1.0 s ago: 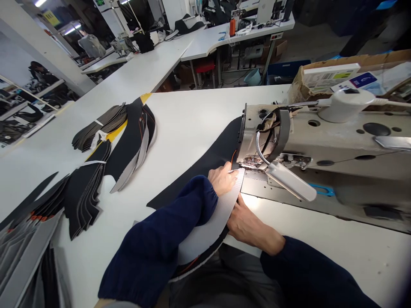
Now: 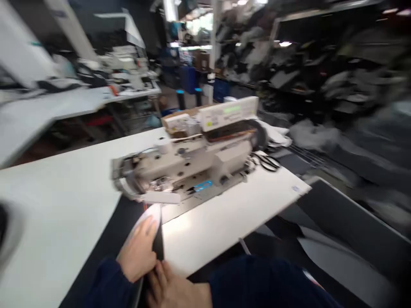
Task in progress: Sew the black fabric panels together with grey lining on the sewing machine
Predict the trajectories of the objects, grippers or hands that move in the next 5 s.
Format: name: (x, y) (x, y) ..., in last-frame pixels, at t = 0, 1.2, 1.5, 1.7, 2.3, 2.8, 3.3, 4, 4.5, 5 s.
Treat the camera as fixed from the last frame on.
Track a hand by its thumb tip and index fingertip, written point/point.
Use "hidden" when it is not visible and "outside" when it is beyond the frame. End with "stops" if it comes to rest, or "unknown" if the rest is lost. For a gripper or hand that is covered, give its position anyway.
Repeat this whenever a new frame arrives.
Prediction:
black panel with orange piping: (116, 235) (124, 227) (123, 223) (123, 223) (126, 217) (123, 207) (123, 197) (118, 191) (116, 188) (113, 188)
grey curved lining piece: (146, 224) (150, 224) (148, 221) (148, 225) (151, 217) (149, 208) (149, 202) (146, 201) (143, 194) (142, 190)
left hand: (142, 251)/(153, 224) (161, 252)/(164, 226) (159, 256)/(164, 227) (152, 261)/(164, 239) (163, 235)/(165, 219) (164, 223)/(164, 209) (163, 223)/(166, 213) (160, 227)/(163, 216) (163, 218)/(165, 213) (161, 218)/(163, 216)

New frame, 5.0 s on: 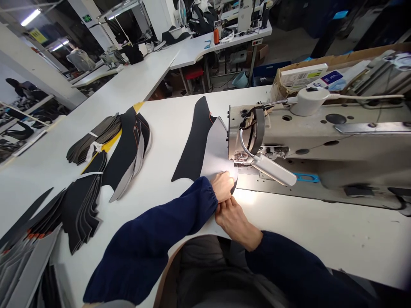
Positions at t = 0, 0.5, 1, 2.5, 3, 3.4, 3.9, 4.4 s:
black panel with orange piping: (195, 144) (194, 141) (190, 145) (186, 152) (187, 147) (185, 147) (183, 149) (181, 146)
grey curved lining piece: (216, 154) (215, 148) (214, 147) (211, 148) (211, 143) (209, 141) (207, 139) (207, 139)
right hand: (224, 206)/(220, 200) (224, 202)/(220, 198) (228, 200)/(223, 194) (211, 175)/(217, 180) (211, 167)/(213, 167) unknown

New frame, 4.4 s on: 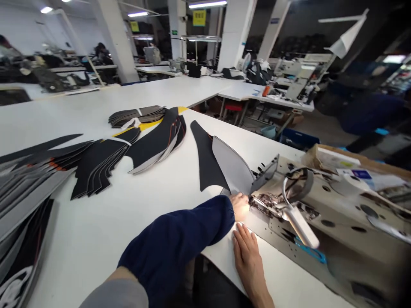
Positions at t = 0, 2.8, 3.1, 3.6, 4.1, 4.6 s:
black panel with orange piping: (154, 139) (183, 216) (208, 188) (200, 206) (195, 207) (213, 181)
grey curved lining piece: hidden (112, 148) (126, 148) (156, 170) (174, 159) (189, 243)
left hand: (245, 212)/(245, 208) (107, 154)/(103, 154) (116, 133)/(117, 130) (145, 170)/(150, 166) (171, 172)/(176, 166) (230, 219)/(230, 207)
right hand: (236, 242)/(232, 231) (206, 236)/(196, 222) (209, 221)/(198, 209) (209, 249)/(195, 231) (200, 256)/(197, 227) (201, 254)/(200, 239)

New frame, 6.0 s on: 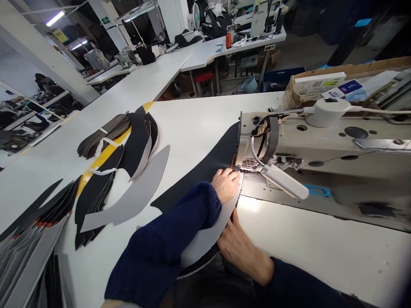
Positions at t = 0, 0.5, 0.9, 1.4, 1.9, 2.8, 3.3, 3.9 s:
black panel with orange piping: (207, 169) (204, 175) (204, 170) (204, 163) (205, 157) (204, 148) (202, 147) (198, 146)
grey curved lining piece: (209, 233) (217, 193) (223, 180) (224, 175) (225, 171) (223, 163) (223, 160) (221, 152)
left hand: (242, 184)/(241, 177) (231, 212)/(235, 200) (235, 209)/(236, 196) (238, 198)/(238, 193) (239, 197)/(239, 195) (233, 196)/(235, 194) (228, 198)/(232, 193) (236, 192)/(235, 190)
right hand: (217, 236)/(211, 227) (213, 254)/(211, 237) (222, 242)/(218, 226) (223, 240)/(220, 225) (227, 231)/(222, 215) (225, 219)/(223, 211) (222, 217)/(219, 215) (229, 205)/(225, 202)

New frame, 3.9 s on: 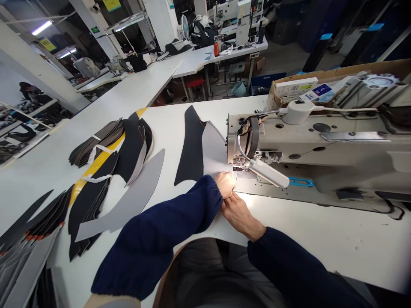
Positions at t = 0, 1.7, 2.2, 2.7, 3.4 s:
black panel with orange piping: (191, 147) (184, 156) (184, 152) (184, 151) (184, 149)
grey curved lining piece: (214, 152) (209, 152) (209, 149) (209, 146) (208, 142)
left hand: (230, 189)/(229, 187) (234, 199)/(234, 191) (238, 190)/(237, 182) unknown
right hand: (224, 201)/(220, 199) (196, 182)/(199, 180) unknown

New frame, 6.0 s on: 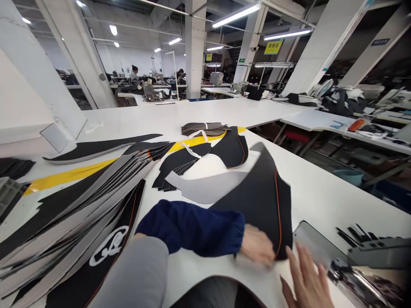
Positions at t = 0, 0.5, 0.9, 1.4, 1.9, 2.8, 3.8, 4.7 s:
grey curved lining piece: (209, 187) (230, 182) (255, 292) outside (262, 307) outside (319, 273) (324, 265)
black panel with orange piping: (260, 204) (264, 236) (265, 224) (264, 229) (265, 228) (270, 235) (272, 227) (282, 220)
left hand: (266, 248)/(266, 250) (220, 194)/(227, 189) (286, 295)/(279, 284) (306, 290)/(311, 277) (312, 294)/(315, 280) outside/(327, 290) outside/(315, 298) outside

